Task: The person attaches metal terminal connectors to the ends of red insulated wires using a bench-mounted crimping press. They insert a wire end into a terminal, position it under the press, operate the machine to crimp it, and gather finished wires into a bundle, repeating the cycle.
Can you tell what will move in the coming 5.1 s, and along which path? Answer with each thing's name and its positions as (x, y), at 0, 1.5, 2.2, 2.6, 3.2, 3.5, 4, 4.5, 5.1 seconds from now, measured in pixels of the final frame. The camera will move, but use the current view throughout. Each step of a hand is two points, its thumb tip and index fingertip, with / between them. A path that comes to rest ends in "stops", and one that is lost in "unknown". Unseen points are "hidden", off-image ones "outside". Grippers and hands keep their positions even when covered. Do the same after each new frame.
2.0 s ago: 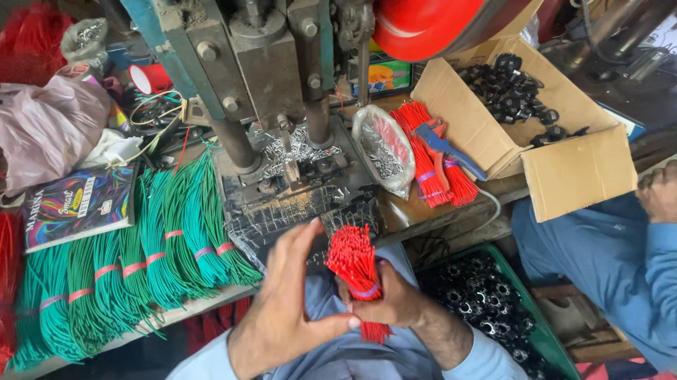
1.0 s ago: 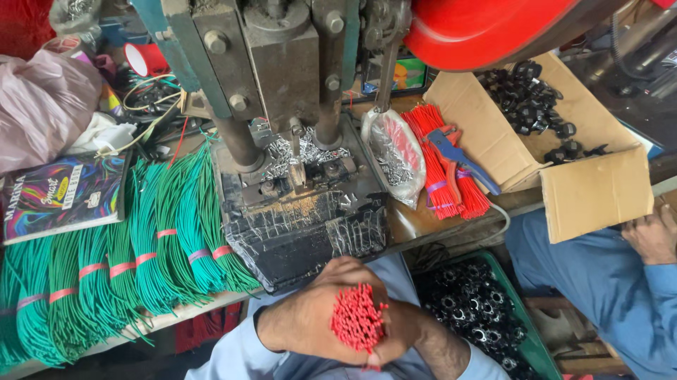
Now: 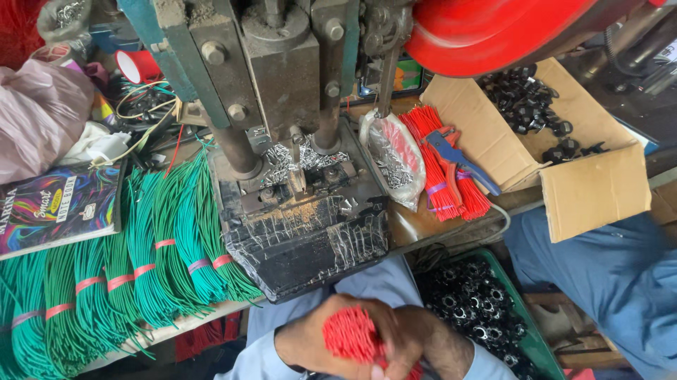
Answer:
red wire bundle with purple tie: (362, 340) (356, 328) (360, 320) (342, 288) (372, 303) (369, 304) (355, 313) (368, 317) (359, 322)
left hand: (376, 367)/(386, 338) (368, 327)/(374, 282) (377, 314)/(372, 265) (364, 276)/(330, 247) (394, 327)/(386, 284) (391, 326)/(385, 287) (378, 325)/(373, 298) (393, 328)/(380, 297) (381, 356)/(376, 317)
right hand: (384, 376)/(356, 360) (376, 361)/(357, 354) (357, 354)/(339, 319) (335, 306)/(353, 272) (348, 324)/(348, 299) (345, 326)/(347, 303) (356, 349)/(345, 320) (350, 338)/(343, 310) (350, 351)/(338, 304)

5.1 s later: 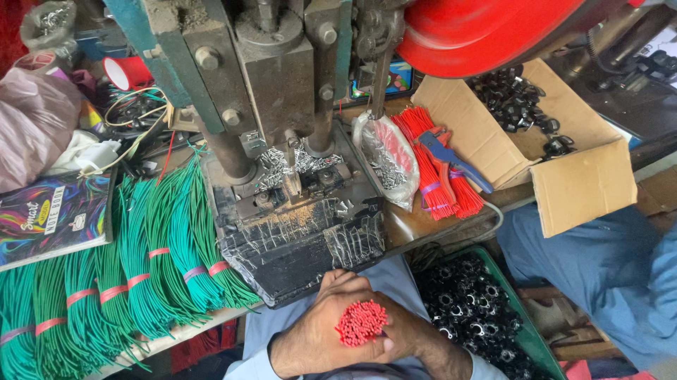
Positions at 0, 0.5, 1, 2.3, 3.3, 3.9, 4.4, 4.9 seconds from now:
red wire bundle with purple tie: (362, 324) (356, 316) (356, 324) (341, 326) (341, 331) (340, 336) (335, 329) (337, 336)
left hand: (385, 356)/(379, 318) (380, 321)/(378, 300) (378, 333)/(378, 307) (362, 322)/(355, 293) (359, 335)/(352, 291) (345, 332)/(346, 283) (342, 318)/(335, 283) (344, 318)/(334, 297)
right hand: (354, 353)/(339, 306) (340, 349)/(328, 321) (350, 357)/(335, 317) (346, 364)/(327, 348) (354, 378)/(333, 366) (356, 377)/(332, 359) (346, 371)/(332, 353) outside/(331, 374)

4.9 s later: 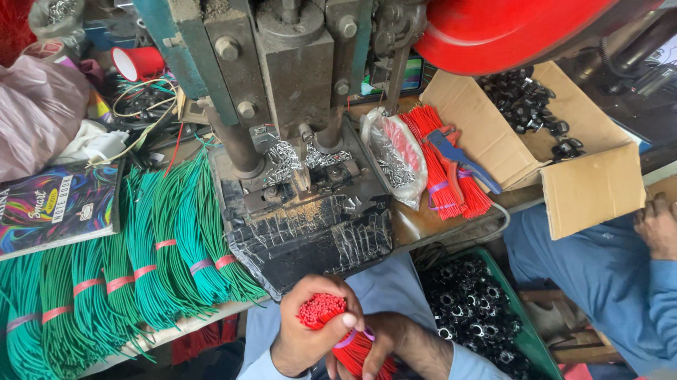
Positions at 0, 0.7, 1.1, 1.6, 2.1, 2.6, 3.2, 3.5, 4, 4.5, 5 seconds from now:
red wire bundle with purple tie: (343, 332) (336, 326) (351, 300) (362, 306) (349, 305) (350, 309) (349, 313) (351, 310) (339, 298) (352, 312) (349, 304)
left hand: (352, 315)/(342, 294) (343, 306)/(331, 265) (378, 316)/(366, 283) (388, 328)/(376, 291) (381, 317)/(362, 274) (380, 329)/(368, 297) (377, 315)/(367, 289) (374, 326)/(374, 288) (366, 294)/(354, 280) (368, 319)/(371, 287) (373, 303)/(354, 271)
right hand: outside/(335, 371) (342, 372)/(329, 351) (343, 332)/(339, 307) (345, 326)/(347, 311) (336, 342)/(329, 317) (344, 356)/(334, 319) (346, 332)/(338, 302) (360, 340)/(337, 317) (340, 325)/(330, 302) (350, 347)/(340, 337) (338, 339)/(325, 315)

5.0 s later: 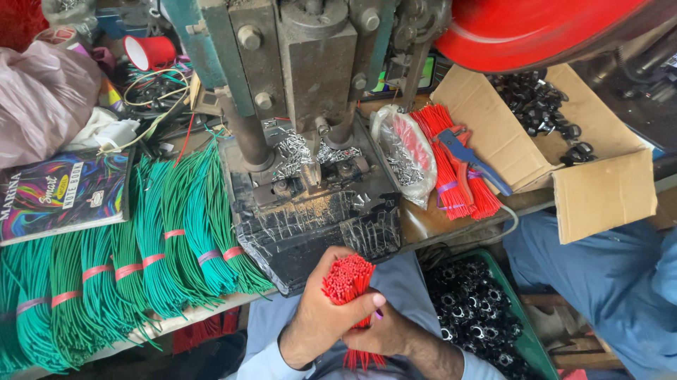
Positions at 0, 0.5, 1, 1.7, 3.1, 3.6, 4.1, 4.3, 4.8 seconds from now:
red wire bundle with purple tie: (354, 301) (352, 308) (343, 314) (333, 290) (351, 296) (350, 299) (335, 321) (343, 306) (343, 289)
red and blue wire stripper: (467, 159) (467, 159) (464, 156) (442, 225) (385, 230) (386, 256) (379, 285) (380, 263) (389, 223)
left hand: (380, 300)/(362, 267) (377, 333)/(374, 298) (370, 330)/(370, 306) (368, 289)/(362, 266) (389, 296)/(388, 270) (396, 306)/(390, 286) (389, 297)/(377, 266) (391, 293)/(387, 270) (380, 291)/(377, 271)
right hand: (342, 335)/(329, 310) (360, 348)/(342, 326) (453, 178)/(470, 151) (452, 264)/(442, 210) (403, 264)/(376, 244) (411, 271)/(387, 257) (406, 282)/(379, 268) (426, 264)/(410, 246) (412, 246)/(395, 225)

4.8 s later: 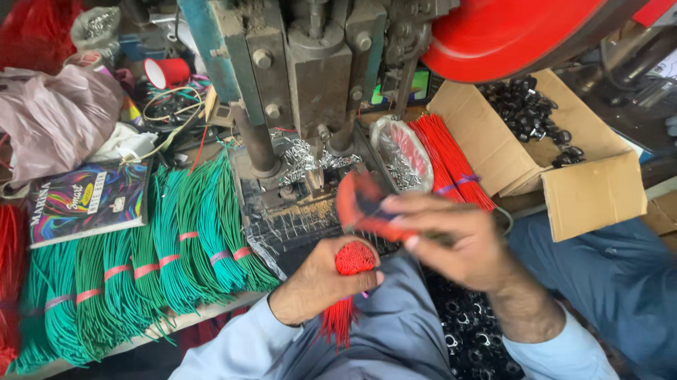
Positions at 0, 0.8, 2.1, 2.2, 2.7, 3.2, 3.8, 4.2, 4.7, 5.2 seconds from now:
red wire bundle with purple tie: (347, 284) (341, 298) (346, 304) (346, 297) (339, 292) (336, 311) (317, 295) (308, 302) (290, 308) (266, 321)
red and blue wire stripper: (385, 214) (359, 253) (373, 266) (376, 244) (452, 156) (455, 162) stops
left hand: (382, 285)/(378, 268) (367, 279)/(365, 261) (369, 298)/(374, 273) (371, 294)/(369, 267) (369, 297)/(362, 289) (362, 303)/(356, 296) (322, 259)/(315, 256) (293, 253)/(288, 248) (257, 262)/(254, 259) (221, 293)/(215, 288)
right hand: (410, 241)/(393, 222) (403, 261)/(381, 249) (400, 277)/(371, 263) (400, 270)/(373, 257) (443, 176)/(442, 156) (339, 355)/(328, 323) (331, 337)/(329, 307) (344, 364)/(323, 340) (331, 366)/(323, 347) (321, 360)/(314, 345)

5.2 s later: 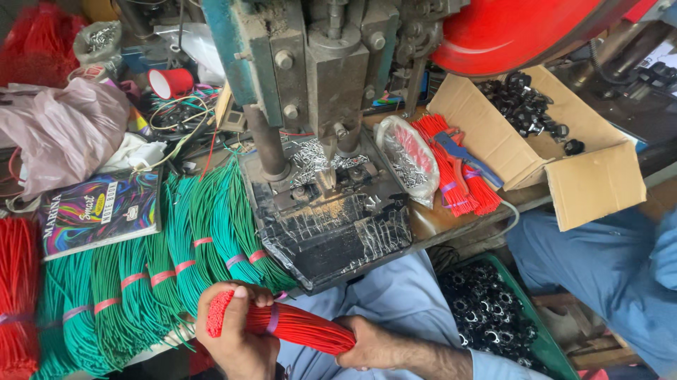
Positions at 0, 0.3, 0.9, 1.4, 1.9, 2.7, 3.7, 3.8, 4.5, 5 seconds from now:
red wire bundle with purple tie: (284, 321) (286, 321) (295, 318) (300, 317) (307, 317) (259, 321) (246, 238) (258, 230) (282, 244) (281, 244)
left hand: (242, 293)/(235, 289) (256, 290)/(250, 284) (275, 285)/(269, 281) (288, 290)/(279, 285) (314, 300)/(306, 293) (147, 326)/(149, 298) (293, 242)/(296, 221) (305, 233)/(308, 209) (323, 250)/(337, 226) (326, 248)/(333, 241)
right hand: (339, 359)/(330, 345) (335, 364)/(322, 345) (337, 369)/(331, 356) (336, 356)/(335, 347) (359, 361)/(339, 298) (346, 336)/(329, 316) (328, 258)/(317, 198) (311, 248)/(320, 185) (300, 218)/(301, 173) (320, 220)/(321, 178)

